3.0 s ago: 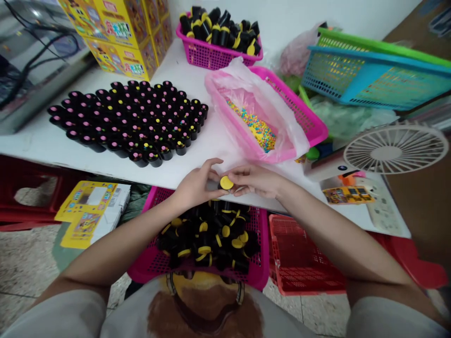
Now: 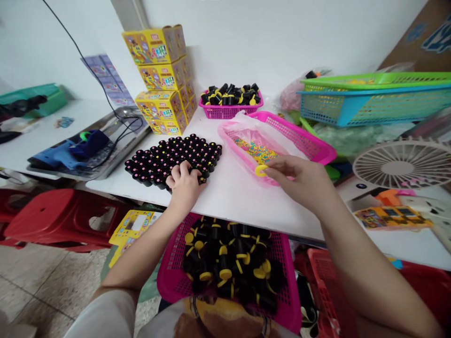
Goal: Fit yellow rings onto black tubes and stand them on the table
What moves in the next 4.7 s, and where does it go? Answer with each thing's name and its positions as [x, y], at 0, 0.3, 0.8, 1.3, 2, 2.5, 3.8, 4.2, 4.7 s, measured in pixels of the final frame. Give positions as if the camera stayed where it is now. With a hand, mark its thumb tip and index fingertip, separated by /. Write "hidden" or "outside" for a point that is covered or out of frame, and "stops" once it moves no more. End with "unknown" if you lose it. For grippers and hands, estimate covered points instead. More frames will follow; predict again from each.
black tube: [193, 175] [228, 206] [230, 209] [233, 213] [232, 210] [231, 210] [234, 207] [233, 208] [226, 255]
yellow ring cap: [261, 171] [235, 207] [232, 207] [233, 208] [233, 206] [233, 206] [236, 203] [234, 204] [231, 250]
left hand: [204, 184]/[200, 178] [234, 214]/[230, 205] [237, 215]/[231, 201] [237, 217]/[234, 209] [237, 217]/[230, 210] [237, 214]/[230, 207] [239, 212]/[233, 202] [240, 212]/[234, 207] [231, 264]/[242, 227]
right hand: [264, 169]/[265, 167] [236, 203]/[234, 205] [229, 202]/[230, 201] [227, 201]/[231, 201] [231, 208]/[234, 205] [225, 204]/[233, 204] [231, 194]/[237, 191] [231, 196]/[238, 194] [259, 163]/[252, 163]

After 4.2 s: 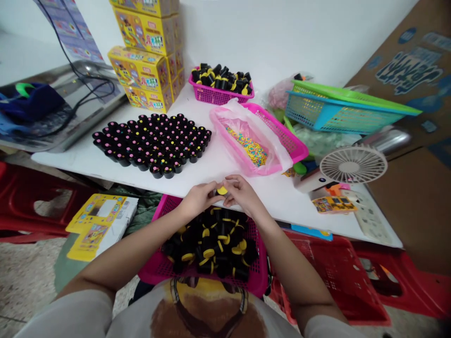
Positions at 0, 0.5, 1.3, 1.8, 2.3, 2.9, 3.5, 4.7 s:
black tube: [221, 193] [213, 235] hidden hidden hidden hidden hidden hidden
yellow ring cap: [222, 190] [217, 231] hidden hidden hidden hidden hidden hidden
black tube: hidden hidden [217, 189] [224, 196] stops
yellow ring cap: hidden hidden [244, 164] [226, 193] stops
left hand: [227, 198]/[221, 193] [217, 244]/[229, 211] [220, 195]/[219, 185] [230, 204]/[225, 181] [231, 202]/[229, 187] [223, 190]/[224, 186] stops
right hand: [220, 182]/[225, 181] [247, 154]/[239, 153] [246, 164]/[240, 162] [228, 188]/[226, 189] [226, 191]/[227, 197] [226, 187]/[228, 186] [227, 194]/[226, 187] [226, 187]/[233, 184]

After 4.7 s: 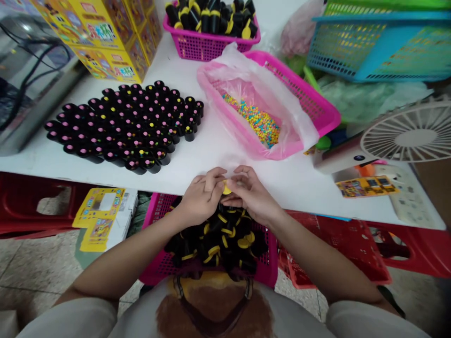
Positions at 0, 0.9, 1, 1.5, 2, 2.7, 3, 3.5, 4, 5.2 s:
black tube: [225, 192] [216, 235] hidden hidden hidden hidden hidden hidden hidden hidden
yellow ring cap: [227, 188] [220, 233] hidden hidden hidden hidden hidden hidden hidden hidden
black tube: hidden hidden hidden [149, 166] [210, 182] [224, 194] [226, 192] stops
yellow ring cap: hidden hidden hidden hidden [252, 131] [226, 188] [227, 188] [228, 190] [229, 187] [227, 186]
left hand: [222, 184]/[226, 175] [217, 237]/[224, 219] [214, 228]/[222, 218] [158, 164]/[149, 151] [209, 185]/[205, 174] [229, 198]/[228, 186] [230, 199]/[225, 182] [231, 199]/[231, 193] [230, 197]/[227, 185] [226, 196]/[226, 186]
right hand: [224, 181]/[234, 172] [259, 109]/[251, 115] [248, 106]/[240, 106] [243, 121]/[233, 123] [251, 137]/[246, 131] [238, 200]/[227, 190] [230, 197]/[226, 186] [236, 192]/[223, 188] [226, 195]/[222, 188] [227, 184]/[227, 182]

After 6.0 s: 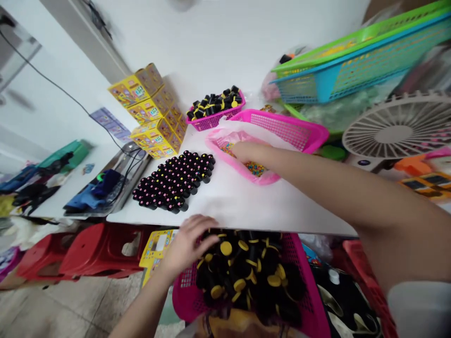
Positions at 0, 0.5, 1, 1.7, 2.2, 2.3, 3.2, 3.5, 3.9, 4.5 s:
black tube: hidden [177, 208] [198, 210] [221, 214] [222, 216] [222, 216] [219, 216] [220, 215] [220, 215] [213, 232]
yellow ring cap: hidden [250, 154] [219, 205] [221, 212] [222, 212] [222, 211] [222, 211] [222, 211] [220, 210] [216, 227]
left hand: [214, 241]/[215, 225] [184, 207]/[179, 203] [203, 212]/[197, 206] [227, 220]/[226, 211] [229, 218]/[225, 209] [229, 218]/[226, 209] [232, 219]/[219, 201] [230, 217]/[218, 202] [229, 218]/[219, 203] [220, 233]/[221, 220]

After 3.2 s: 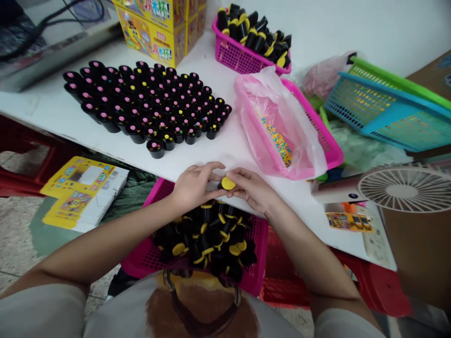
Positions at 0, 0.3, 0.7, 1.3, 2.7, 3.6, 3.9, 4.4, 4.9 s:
black tube: [223, 186] [224, 185] [226, 186] [210, 201] [211, 223] hidden hidden hidden hidden
yellow ring cap: [228, 182] [228, 182] [228, 181] [216, 197] [211, 217] hidden hidden hidden hidden
plastic bag of colorful beads: [278, 127] [278, 127] [278, 127] [278, 127] [278, 127] [278, 136] [280, 133] [280, 122] [275, 114]
left hand: [228, 192]/[222, 168] [225, 189]/[220, 168] [223, 189]/[220, 169] [212, 202]/[219, 190] [186, 200]/[193, 190] [285, 144]/[278, 130] unknown
right hand: [222, 174]/[226, 176] [222, 173]/[227, 172] [221, 186]/[227, 180] [226, 191]/[227, 180] [276, 191]/[287, 183] [263, 175]/[265, 175] [265, 165]/[266, 159] [288, 112]/[292, 107] outside

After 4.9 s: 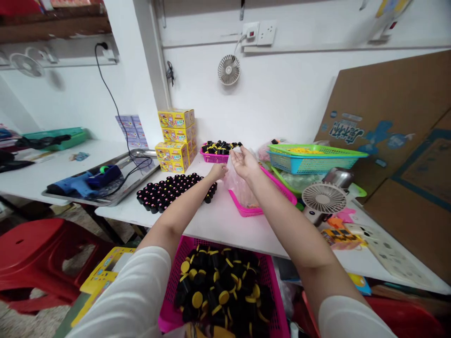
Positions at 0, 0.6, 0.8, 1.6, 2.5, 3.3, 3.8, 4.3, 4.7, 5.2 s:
plastic bag of colorful beads: [241, 180] [247, 180] [247, 180] [241, 178] [250, 184] [250, 184] [250, 184] hidden hidden hidden
shallow pink basket: [259, 190] [259, 190] [259, 190] [259, 190] [255, 184] [254, 185] [254, 183] [254, 198] stops
green basket of yellow rings: [314, 151] [314, 151] [314, 151] [314, 151] [314, 151] [307, 140] [283, 125] [253, 171] [256, 178] [252, 181]
left hand: [229, 163]/[228, 164] [237, 147]/[239, 147] [235, 145]/[235, 146] [230, 140]/[231, 141] [273, 210]/[264, 202] [267, 212]/[263, 208] [262, 207]/[261, 196] [239, 207]/[248, 206] [246, 197]/[241, 188] [245, 220]/[238, 201]
right hand: [240, 146]/[239, 146] [251, 170]/[256, 174] [246, 176]/[250, 177] [230, 187]/[231, 189] [266, 153]/[269, 150] [300, 142]/[313, 136] [308, 132]/[313, 131] [281, 189]/[273, 185] [280, 199]/[273, 198] [255, 189]/[256, 189]

